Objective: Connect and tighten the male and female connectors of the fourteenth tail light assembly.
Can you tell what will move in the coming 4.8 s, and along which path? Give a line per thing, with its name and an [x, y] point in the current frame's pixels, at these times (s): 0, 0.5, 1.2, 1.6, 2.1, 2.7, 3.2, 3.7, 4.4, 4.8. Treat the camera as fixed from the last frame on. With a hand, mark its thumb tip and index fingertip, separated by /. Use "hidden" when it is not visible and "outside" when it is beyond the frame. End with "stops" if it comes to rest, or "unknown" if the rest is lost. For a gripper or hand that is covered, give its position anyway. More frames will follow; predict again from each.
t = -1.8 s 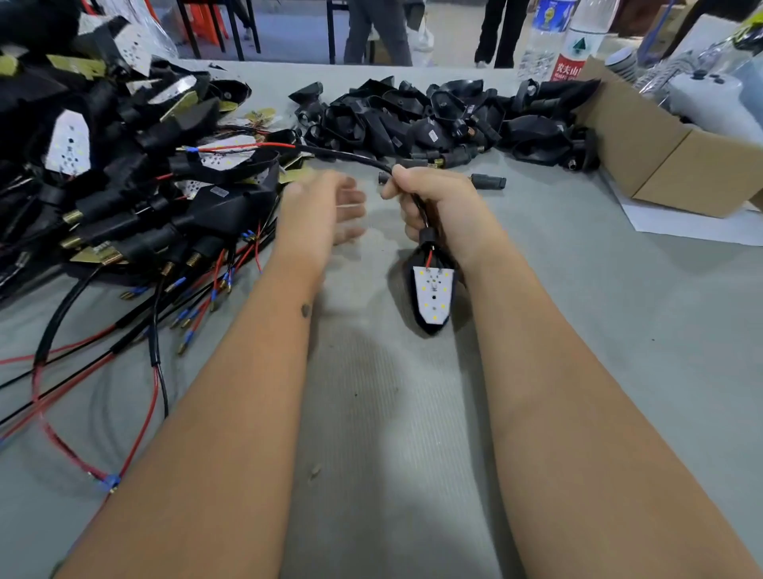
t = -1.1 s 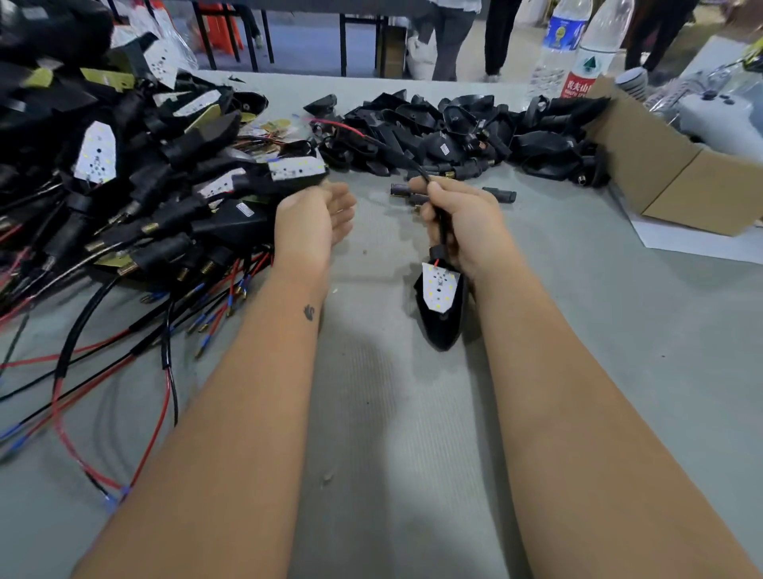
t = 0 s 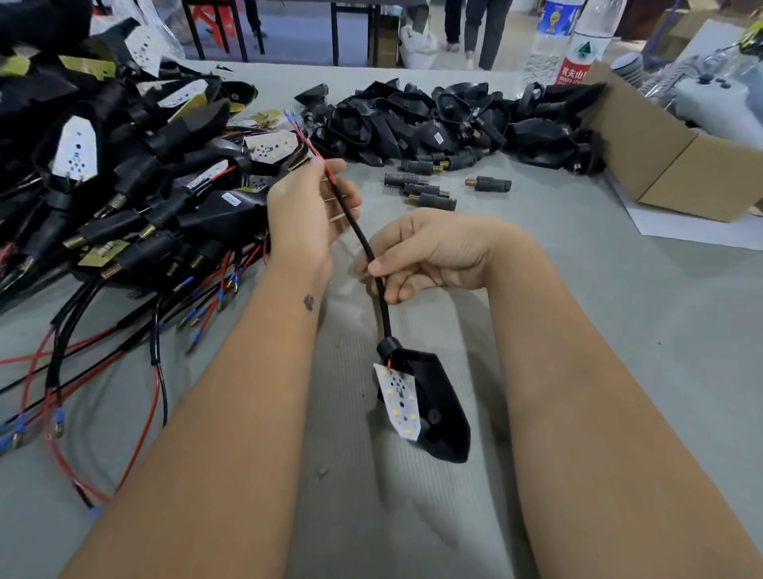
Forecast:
black tail light assembly with LED board and cable: [422, 402] [418, 383] [416, 394] [419, 395] [421, 397] [422, 403] [419, 404] [417, 404] [409, 417] [408, 417]
black cylindrical connector with brass thread: [433, 202] [430, 201] [427, 200] [441, 152] [402, 168] [400, 162] [439, 158] [434, 159] [395, 177] [390, 181]
left hand: [317, 167]/[344, 169] [304, 182]/[321, 170] [385, 189]/[394, 190] [381, 199]/[391, 199] [379, 193]/[386, 192] [359, 178]/[358, 192] [391, 180]/[385, 195] [391, 181]/[381, 192] [375, 168]/[390, 197] [367, 174]/[381, 204]
right hand: [367, 271]/[356, 276] [381, 213]/[376, 224] [430, 210]/[440, 205] [424, 173]/[437, 168] [393, 189]/[399, 171] [385, 184]/[407, 162] [436, 152]/[431, 163] [431, 150]/[426, 162] [378, 193]/[381, 192] [407, 161]/[391, 167]

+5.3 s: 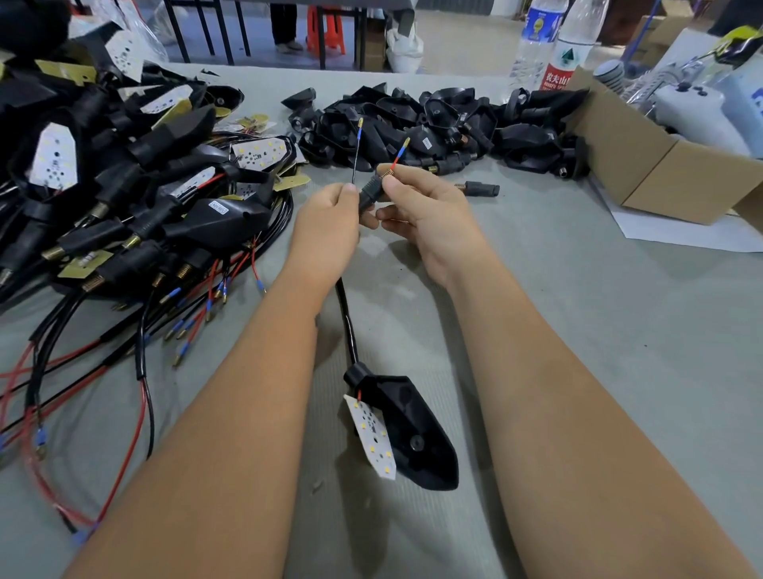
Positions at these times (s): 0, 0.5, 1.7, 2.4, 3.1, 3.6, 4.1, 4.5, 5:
black cylindrical connector with brass thread: [372, 191] [379, 198] [410, 186] [392, 191] [390, 192] [389, 192] [390, 195] [395, 190] [400, 188]
left hand: [346, 185]/[371, 206] [331, 182]/[347, 165] [360, 207]/[379, 203] [348, 203]/[357, 200] [351, 201]/[364, 203] [350, 192]/[354, 186] [361, 193]/[371, 205] [356, 187]/[357, 194] [386, 205]/[377, 202]
right hand: [386, 185]/[378, 173] [398, 182]/[391, 172] [428, 182]/[426, 174] [414, 185]/[417, 179] [405, 184]/[420, 181] [406, 187]/[419, 181] [399, 188]/[417, 180] [404, 185]/[417, 173] [408, 183]/[420, 172]

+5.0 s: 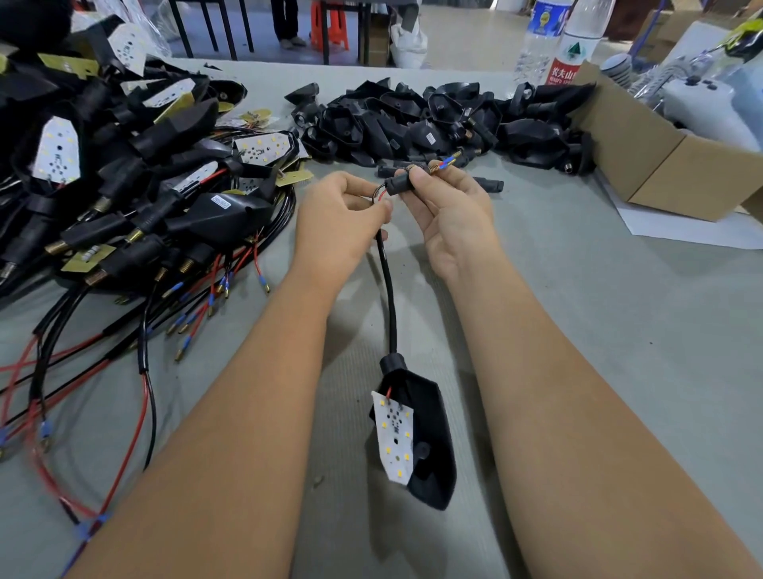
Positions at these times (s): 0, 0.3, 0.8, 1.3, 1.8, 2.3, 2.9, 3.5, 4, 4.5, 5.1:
black tail light assembly with LED board and cable: [414, 436] [416, 436] [382, 366] [357, 357] [355, 356] [353, 360] [330, 259] [341, 259] [375, 213] [376, 206] [374, 192]
black cylindrical connector with brass thread: [402, 183] [394, 182] [436, 170] [409, 180] [382, 193] [408, 204] [388, 202] [381, 188] [438, 176] [445, 176] [445, 170]
left hand: [388, 200]/[379, 196] [378, 192]/[383, 194] [373, 201]/[386, 200] [366, 203]/[380, 195] [352, 186]/[364, 184] [396, 204]/[401, 231] [370, 201]/[380, 234] [313, 165]/[347, 189] [371, 202]/[370, 210] [379, 215]/[375, 196] [360, 167]/[364, 191]
right hand: [410, 177]/[422, 166] [402, 174]/[400, 175] [444, 163]/[437, 159] [411, 168]/[404, 177] [379, 184]/[382, 196] [448, 168]/[428, 177] [509, 161]/[492, 157] [357, 204]/[362, 196] [410, 180]/[424, 167] [404, 190]/[430, 171] [404, 181]/[431, 163]

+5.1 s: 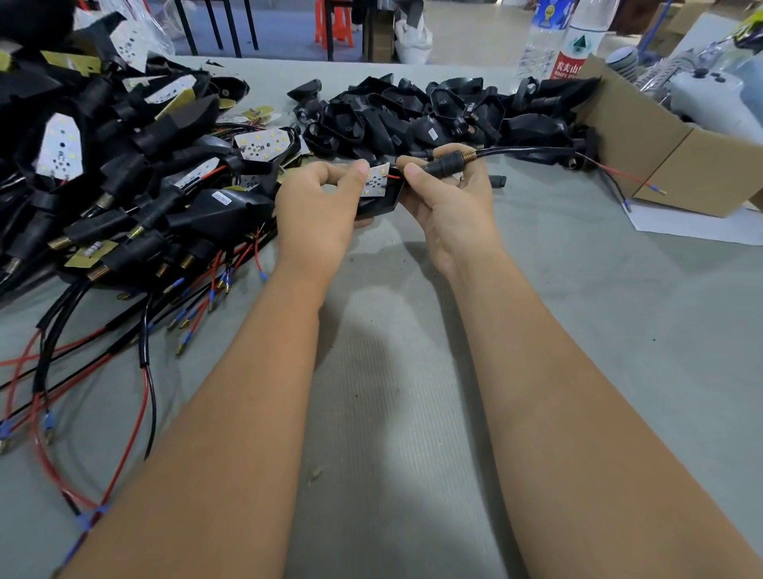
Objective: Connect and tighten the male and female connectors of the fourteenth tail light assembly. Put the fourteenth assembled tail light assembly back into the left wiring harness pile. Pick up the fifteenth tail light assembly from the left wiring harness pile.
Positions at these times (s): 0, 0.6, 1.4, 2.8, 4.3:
black tail light assembly with LED board and cable: [374, 187] [375, 182] [160, 6] [47, 81] [47, 81]
black cylindrical connector with brass thread: [446, 165] [455, 157] [285, 121] hidden hidden
bunch of LED board cables: hidden hidden hidden [281, 164] [356, 234]
left hand: [360, 162]/[364, 187] [361, 165]/[332, 182] [182, 14]/[173, 25] [310, 187]/[318, 179] [329, 203]/[322, 204]
right hand: [404, 176]/[432, 158] [412, 167]/[443, 152] [316, 138]/[315, 138] [331, 220]/[327, 214] [392, 192]/[372, 176]

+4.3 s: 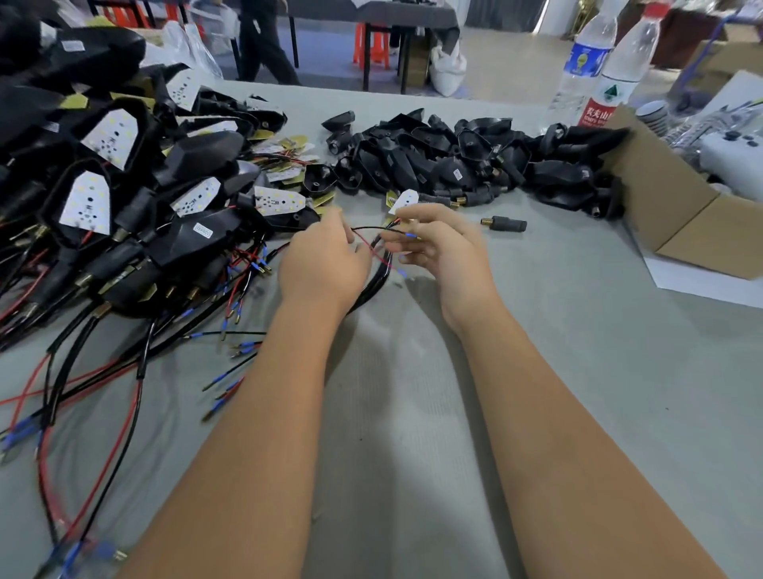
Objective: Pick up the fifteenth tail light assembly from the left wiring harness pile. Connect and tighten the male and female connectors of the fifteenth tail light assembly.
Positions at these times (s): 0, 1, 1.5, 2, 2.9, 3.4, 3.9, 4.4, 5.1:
white LED board with black cable: [403, 203] [574, 196] [645, 157] [520, 54] [515, 90] [430, 65] [403, 102] [648, 263] [612, 272]
black tail light housing shell: hidden hidden hidden hidden [392, 210] [396, 208] [385, 248] [365, 264] [371, 265]
bunch of LED board cables: [374, 277] [385, 242] [385, 219] [385, 298] stops
left hand: [352, 240]/[345, 240] [396, 231]/[381, 259] [408, 244]/[401, 198] [365, 217]/[378, 217] [372, 226]/[389, 224] [381, 185]/[405, 172] [400, 220]/[381, 220] [400, 216]/[384, 226] [397, 230]/[392, 224]
right hand: [412, 236]/[395, 220] [496, 204]/[481, 212] [462, 202]/[449, 208] [410, 144]/[398, 145] [451, 205]/[427, 214] [418, 209]/[401, 232] [429, 205]/[403, 238] [487, 200]/[466, 215] [411, 215]/[408, 222]

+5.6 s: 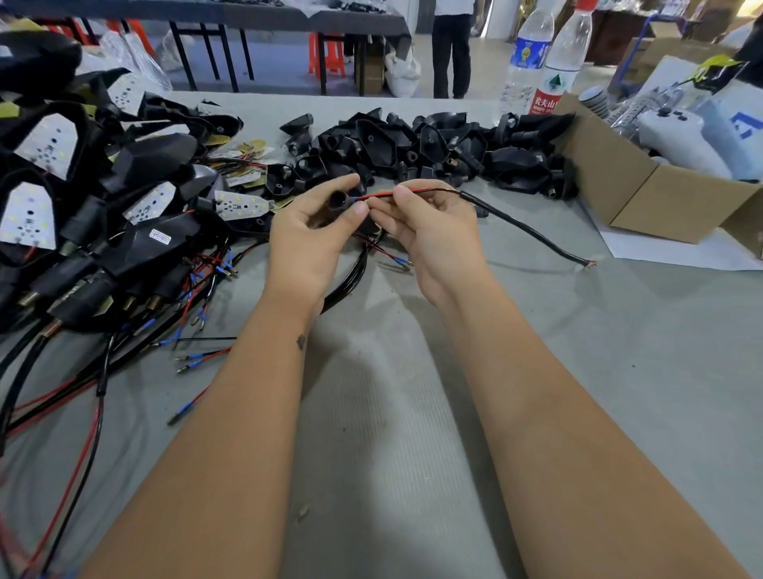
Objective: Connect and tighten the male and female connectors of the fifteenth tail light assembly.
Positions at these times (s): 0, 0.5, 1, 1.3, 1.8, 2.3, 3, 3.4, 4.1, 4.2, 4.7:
white LED board with black cable: [589, 265] [588, 268] [582, 259] [580, 257] [533, 233] [508, 219] [445, 201] [397, 216] [390, 216] [386, 218] [367, 296]
black tail light housing shell: [343, 208] [357, 207] [374, 196] [375, 201] [383, 208] [385, 207] [371, 203] [390, 215] [391, 215] [390, 217] [367, 297]
left hand: [364, 209]/[356, 175] [361, 219]/[345, 178] [367, 210]/[356, 186] [349, 188]/[370, 169] [352, 197]/[362, 186] [356, 194]/[375, 187] [281, 192]/[321, 194] [340, 201]/[365, 197] [332, 195]/[358, 194] [327, 192]/[354, 193] [371, 230]/[388, 261]
right hand: [397, 194]/[395, 193] [397, 201]/[400, 197] [377, 205]/[377, 202] [373, 210]/[373, 206] [405, 194]/[398, 206] [398, 197]/[391, 213] [452, 200]/[452, 199] [407, 213]/[405, 210] [387, 216]/[411, 201] [386, 222]/[396, 217] [394, 191]/[370, 220]

